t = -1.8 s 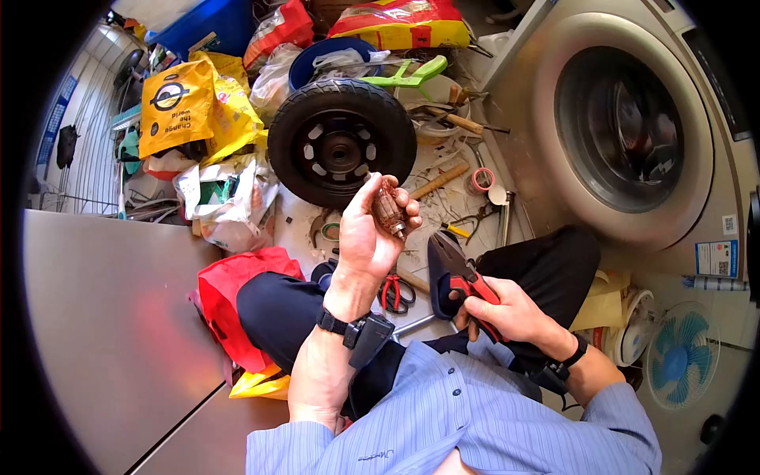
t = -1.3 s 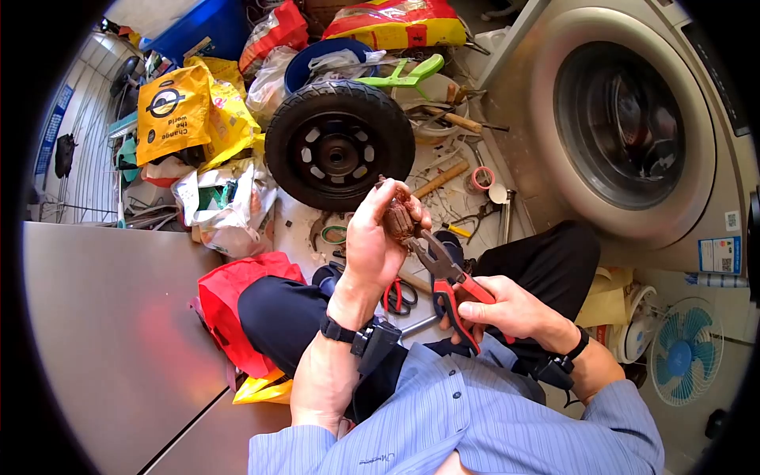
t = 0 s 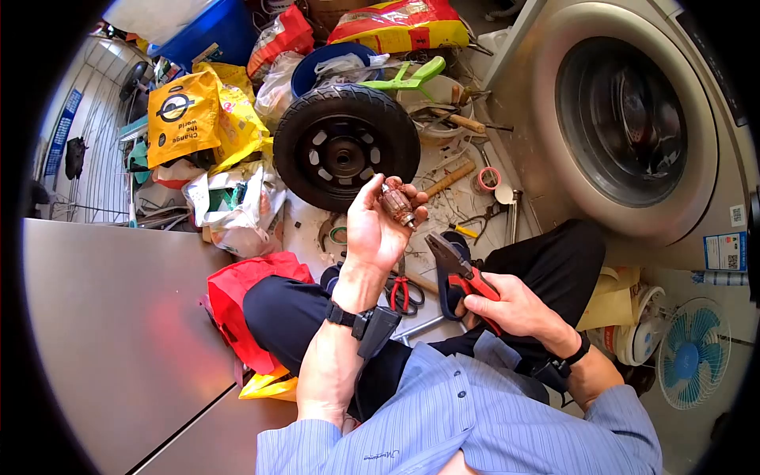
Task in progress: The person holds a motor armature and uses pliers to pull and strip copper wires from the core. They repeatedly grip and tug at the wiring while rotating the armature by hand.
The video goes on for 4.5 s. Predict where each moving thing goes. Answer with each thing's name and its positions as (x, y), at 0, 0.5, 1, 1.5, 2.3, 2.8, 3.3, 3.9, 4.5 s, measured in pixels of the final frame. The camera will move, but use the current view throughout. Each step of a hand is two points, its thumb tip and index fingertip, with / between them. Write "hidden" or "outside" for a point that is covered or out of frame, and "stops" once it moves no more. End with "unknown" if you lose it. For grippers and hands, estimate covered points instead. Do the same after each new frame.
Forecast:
copper-wound motor armature: (397, 204) (395, 203) (389, 211) (384, 213) (394, 222) (390, 225) stops
red and black handled combination pliers: (464, 274) (463, 241) (462, 232) (450, 222) (446, 206) (442, 218) (439, 229) stops
left hand: (373, 174)/(395, 180) (395, 204)/(399, 176) (376, 188)/(392, 183) (372, 192)/(385, 183) (386, 194)/(397, 193) (375, 185)/(398, 202) (381, 195)/(404, 215) (383, 198)/(403, 213) (381, 190)/(405, 213)
right hand: (464, 296)/(464, 299) (474, 262)/(465, 235) (474, 249)/(466, 222) (480, 235)/(465, 203) (469, 203)/(455, 173) (459, 218)/(453, 205) (450, 245)/(456, 234) (454, 233)/(445, 219) (453, 233)/(455, 221)

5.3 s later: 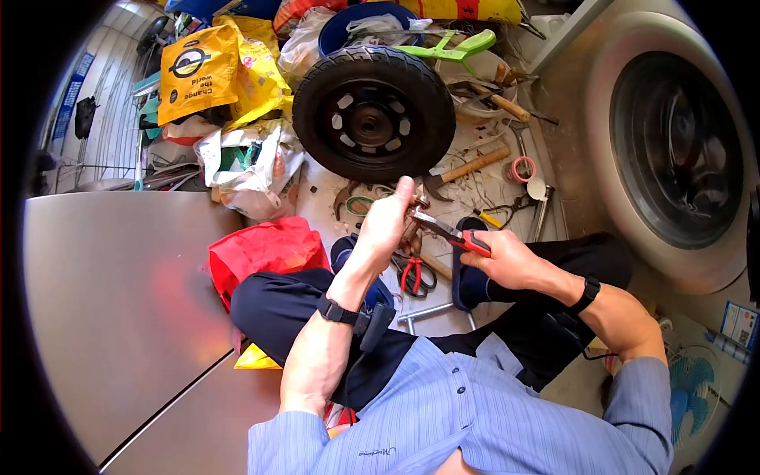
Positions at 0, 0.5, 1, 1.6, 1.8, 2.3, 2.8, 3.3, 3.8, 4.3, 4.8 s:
copper-wound motor armature: (411, 222) (402, 208) (448, 217) (407, 203) (407, 206) (391, 207) (388, 206) (378, 208) (383, 211) (385, 202) (389, 212)
red and black handled combination pliers: (461, 239) (450, 235) (435, 236) (464, 232) (460, 235) (452, 236) (451, 228) (445, 228) (448, 234) (447, 243) (447, 262)
left hand: (409, 180)/(428, 209) (373, 166)/(405, 184) (425, 182)/(452, 196) (391, 191)/(410, 178) (393, 196)/(407, 177) (376, 191)/(390, 180) (378, 187)/(383, 177) (371, 190)/(371, 182) (380, 190)/(378, 178) (378, 173)/(387, 178) (376, 171)/(395, 182)
right hand: (464, 257)/(470, 250) (450, 253)/(458, 261) (433, 257)/(439, 265) (462, 251)/(463, 258) (458, 253)/(461, 257) (457, 259)/(463, 250) (468, 243)/(460, 215) (470, 233)/(457, 199) (472, 238)/(476, 233) (457, 256)/(467, 248) (452, 286)/(465, 292)

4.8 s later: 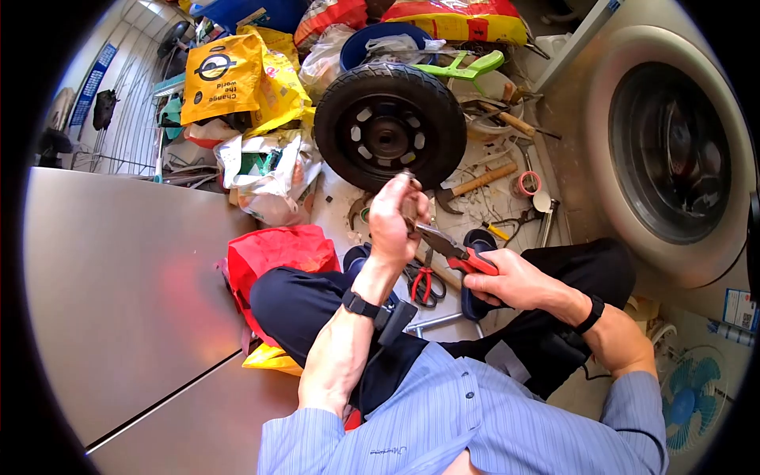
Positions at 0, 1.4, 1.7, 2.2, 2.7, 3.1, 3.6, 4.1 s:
red and black handled combination pliers: (462, 256) (463, 235) (467, 245) (480, 248) (471, 241) (472, 244) (465, 257) (467, 261)
left hand: (399, 172)/(416, 183) (401, 186)/(404, 188) (412, 188)/(414, 193) (395, 181)/(416, 189) (415, 187)/(415, 185) (394, 185)/(412, 177) (392, 184)/(402, 171) (425, 196)/(430, 189)
right hand: (467, 278)/(478, 285) (485, 244)/(479, 216) (489, 252)/(492, 248) (487, 262)/(491, 249) (495, 252)/(484, 233) (475, 263)/(482, 254) (468, 276)/(471, 278) (471, 274)/(477, 284)

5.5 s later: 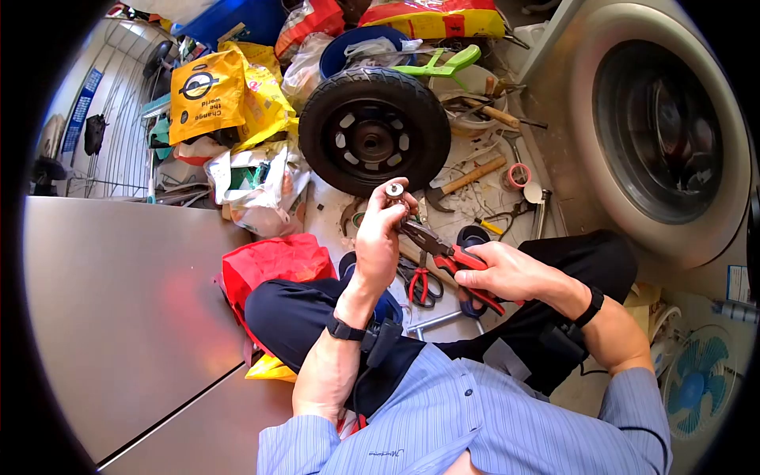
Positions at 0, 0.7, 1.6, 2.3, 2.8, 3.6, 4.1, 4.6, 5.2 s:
copper-wound motor armature: (398, 204) (385, 208) (387, 211) (386, 212) (360, 202) (377, 215) (375, 214) (369, 203) (389, 211)
red and black handled combination pliers: (451, 258) (452, 257) (444, 260) (446, 266) (451, 291) (421, 277) (411, 275) (439, 304) (419, 273)
left hand: (396, 203)/(405, 178) (370, 191)/(388, 174) (381, 189)/(397, 176) (387, 183)/(394, 186) (343, 166)/(354, 176) (368, 183)/(382, 185) (378, 177)/(390, 189) (352, 161)/(369, 174) (376, 172)/(402, 182)
right hand: (458, 273)/(465, 279) (456, 277)/(467, 283) (452, 278)/(455, 285) (445, 276)/(452, 293) (445, 305)/(449, 315) (428, 298)/(416, 296) (415, 286)/(409, 305) (435, 315)/(431, 321) (426, 290)/(412, 291)

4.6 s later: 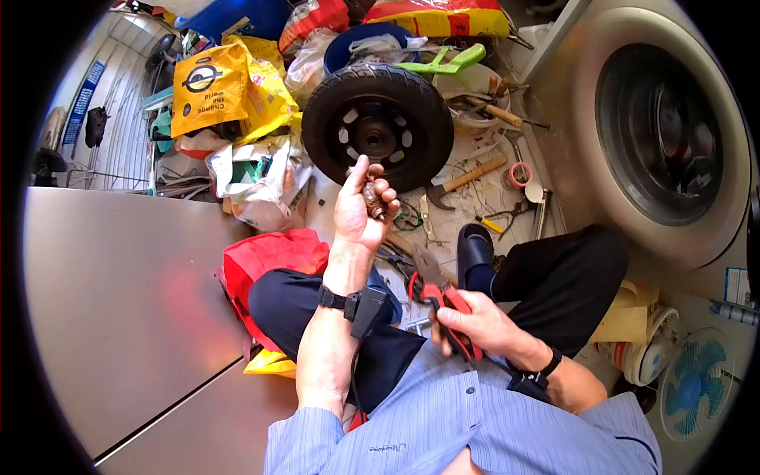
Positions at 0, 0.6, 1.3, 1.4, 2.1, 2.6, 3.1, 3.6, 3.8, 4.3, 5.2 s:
copper-wound motor armature: (373, 197) (393, 206) (387, 202) (397, 209) (393, 213) (356, 187) (411, 204) (408, 207) (385, 196) (412, 201) (411, 214)
red and black handled combination pliers: (442, 299) (422, 267) (445, 286) (444, 285) (429, 281) (456, 311) (444, 282) (445, 275) (448, 298) (450, 264) (456, 272)
left hand: (357, 155)/(374, 168) (381, 166)/(407, 177) (371, 157)/(392, 171) (378, 163)/(403, 176) (383, 167)/(407, 188) (333, 140)/(348, 162) (387, 169)/(419, 178) (393, 173)/(420, 184) (368, 162)/(390, 169) (398, 175)/(417, 179) (406, 178)/(412, 186)
right hand: (438, 310)/(434, 316) (430, 284)/(415, 286) (441, 299)/(435, 309) (443, 299)/(434, 301) (435, 288)/(424, 308) (452, 326)/(448, 345) (450, 302)/(438, 302) (447, 282)/(438, 300) (446, 306)/(444, 326) (456, 285)/(447, 291) (454, 286)/(454, 302)

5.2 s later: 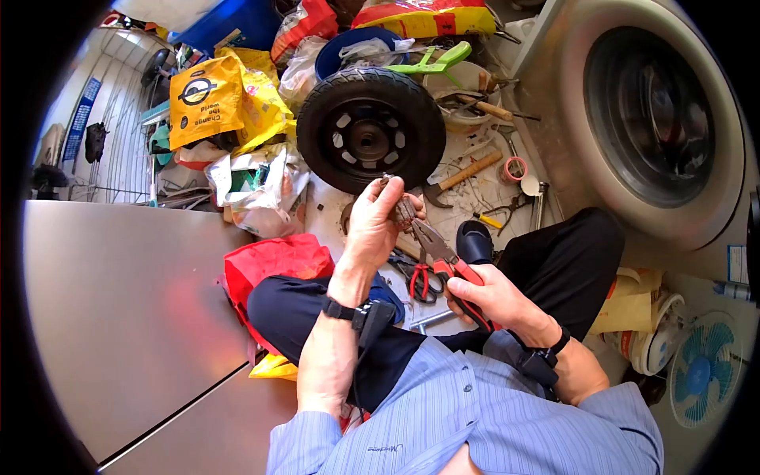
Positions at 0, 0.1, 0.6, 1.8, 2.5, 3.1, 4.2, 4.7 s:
copper-wound motor armature: (401, 210) (402, 215) (401, 220) (407, 216) (403, 224) (416, 223) (433, 209) hidden
red and black handled combination pliers: (449, 265) (446, 273) (441, 277) (450, 260) (450, 278) (450, 278) (453, 262) (465, 280)
left hand: (394, 175)/(401, 183) (393, 171)/(404, 185) (396, 172)/(403, 200) (408, 180)/(410, 200) (399, 175)/(410, 202) (429, 197)/(423, 210) (453, 202)/(442, 200) (428, 178)/(425, 183)
right hand: (447, 278)/(449, 295) (443, 283)/(445, 301) (438, 289)/(439, 306) (461, 278)/(467, 269) (453, 298)/(459, 293) (455, 295)/(466, 287) (451, 276)/(455, 285) (467, 289)/(469, 294)

